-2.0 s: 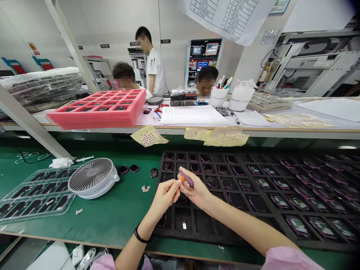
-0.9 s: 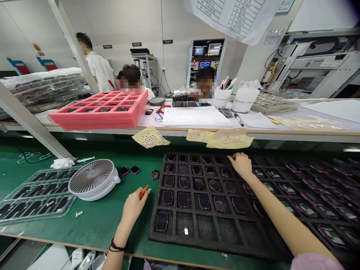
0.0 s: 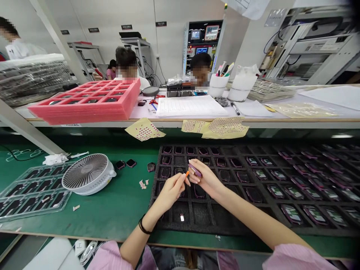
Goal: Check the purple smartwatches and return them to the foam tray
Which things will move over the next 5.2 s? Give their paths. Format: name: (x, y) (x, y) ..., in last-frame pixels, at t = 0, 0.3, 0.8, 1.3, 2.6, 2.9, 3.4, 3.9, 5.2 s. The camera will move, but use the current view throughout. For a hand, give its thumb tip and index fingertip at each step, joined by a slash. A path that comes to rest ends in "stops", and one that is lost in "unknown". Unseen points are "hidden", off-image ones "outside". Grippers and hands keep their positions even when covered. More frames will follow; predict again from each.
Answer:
orange pry tool: (187, 174) (187, 173) (187, 176) (184, 171) (147, 178) (160, 176) (194, 177) (194, 176) (147, 173)
purple smartwatch: (195, 170) (191, 171) (191, 174) (192, 172) (229, 150) stops
purple smartwatch: (236, 163) (236, 163) (236, 163) (236, 163) (235, 162) (235, 159) (206, 170) (200, 172) (214, 157)
left hand: (186, 174)/(188, 185) (186, 174)/(185, 186) (186, 175)/(187, 188) (184, 172)/(185, 184) (146, 179)/(148, 180) (158, 180)/(160, 178) (190, 181)/(193, 189) (192, 180)/(193, 192) unknown
right hand: (190, 161)/(192, 165) (186, 161)/(188, 166) (185, 162)/(187, 166) (185, 161)/(187, 166) (232, 158)/(237, 161) (228, 158)/(235, 159) (201, 159)/(201, 163) (194, 161)/(196, 170) (210, 150)/(211, 152)

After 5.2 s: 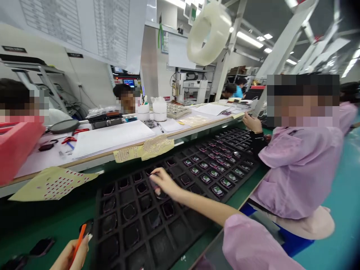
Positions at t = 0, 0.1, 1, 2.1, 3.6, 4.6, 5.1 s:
orange pry tool: (74, 255) (69, 258) (82, 255) (133, 220) (83, 246) (130, 220) (118, 223)
purple smartwatch: (154, 182) (167, 175) hidden (175, 176) stops
purple smartwatch: (155, 187) (155, 187) (164, 181) (122, 226) hidden (161, 185) (161, 185)
purple smartwatch: (142, 193) (142, 193) (142, 193) (142, 193) (155, 184) (132, 216) (130, 218)
right hand: (151, 176)/(154, 176) (164, 167)/(167, 169) (164, 177)/(168, 177) (127, 208)/(134, 213) (149, 186)/(157, 183) (124, 207)/(132, 213) (123, 209)/(127, 213)

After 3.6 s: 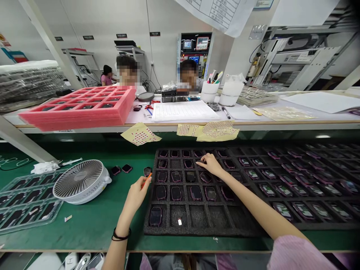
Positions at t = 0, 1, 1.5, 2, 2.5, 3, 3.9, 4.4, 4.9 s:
orange pry tool: (148, 177) (183, 177) (175, 175) (139, 183) (145, 178) (176, 174) (175, 175) (168, 177) (141, 181)
purple smartwatch: (201, 163) (186, 176) (184, 177) (199, 159) (200, 162) (201, 165) stops
purple smartwatch: (188, 164) (188, 164) (188, 164) (188, 164) (187, 164) (179, 171) (179, 173) (178, 176) (185, 161)
left hand: (151, 178)/(149, 185) (183, 179)/(184, 191) (180, 177)/(180, 186) (145, 182)/(140, 193) (147, 180)/(148, 185) (174, 175)/(177, 184) (175, 176)/(176, 187) (174, 174)/(173, 183) (149, 180)/(146, 191)
right hand: (196, 162)/(203, 163) (181, 166)/(184, 174) (179, 168)/(180, 172) (196, 156)/(196, 158) (183, 162)/(191, 164) (175, 164)/(176, 165) (173, 165)/(173, 167) (173, 167)/(172, 166) (182, 158)/(183, 160)

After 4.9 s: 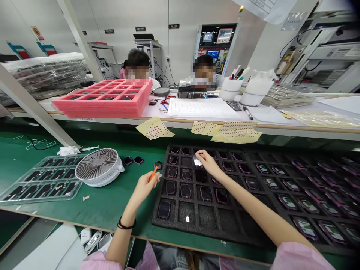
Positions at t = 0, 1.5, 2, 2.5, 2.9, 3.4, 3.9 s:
orange pry tool: (153, 174) hidden hidden (152, 166) (151, 162) (178, 172) (189, 174)
purple smartwatch: (158, 165) (158, 165) (158, 165) (157, 167) (153, 166) (180, 175) (193, 172)

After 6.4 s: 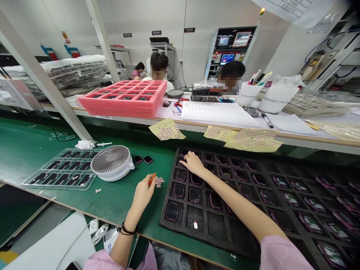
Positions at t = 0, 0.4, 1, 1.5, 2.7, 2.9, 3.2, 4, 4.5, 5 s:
orange pry tool: (152, 178) (168, 173) (176, 172) (177, 172) (178, 174) (179, 175) (177, 172) (154, 179) (158, 174) (180, 177)
purple smartwatch: (183, 154) (177, 162) (180, 168) (182, 169) (182, 173) (183, 174) (183, 173) (184, 157) (185, 152) (185, 152)
left hand: (156, 178)/(156, 177) (167, 175)/(171, 179) (176, 173)/(177, 183) (178, 174)/(178, 184) (178, 176)/(179, 187) (178, 177)/(180, 186) (177, 172)/(178, 182) (158, 178)/(152, 186) (159, 175)/(159, 181) (180, 178)/(182, 185)
right hand: (179, 161)/(183, 162) (176, 158)/(177, 159) (176, 160)/(178, 165) (177, 160)/(179, 167) (178, 164)/(181, 168) (178, 165)/(182, 170) (178, 164)/(181, 171) (181, 156)/(183, 156) (180, 173)/(184, 175) (183, 165)/(182, 166)

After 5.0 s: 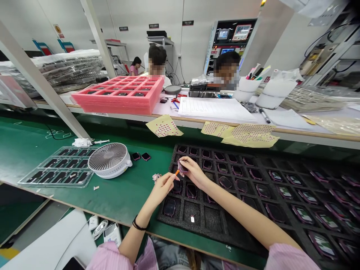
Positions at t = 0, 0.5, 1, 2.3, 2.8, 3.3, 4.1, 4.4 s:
orange pry tool: (177, 173) (181, 174) (182, 173) (165, 169) (192, 173) (193, 175) (186, 174) (162, 166)
purple smartwatch: (183, 166) (185, 171) (188, 172) (182, 159) stops
purple smartwatch: hidden hidden hidden (195, 170) (197, 170) (197, 173) (193, 177) (199, 165)
left hand: (176, 174)/(179, 181) (182, 175)/(183, 184) (180, 174)/(182, 184) (165, 171)/(165, 177) (192, 174)/(193, 183) (194, 176)/(195, 186) (195, 173)/(191, 181) (171, 168)/(165, 176)
right hand: (180, 162)/(179, 162) (180, 162)/(182, 168) (182, 162)/(185, 167) (188, 174)/(195, 173) (194, 163)/(193, 165) (193, 163)/(193, 169) (190, 167)/(188, 168) (196, 161)/(195, 161)

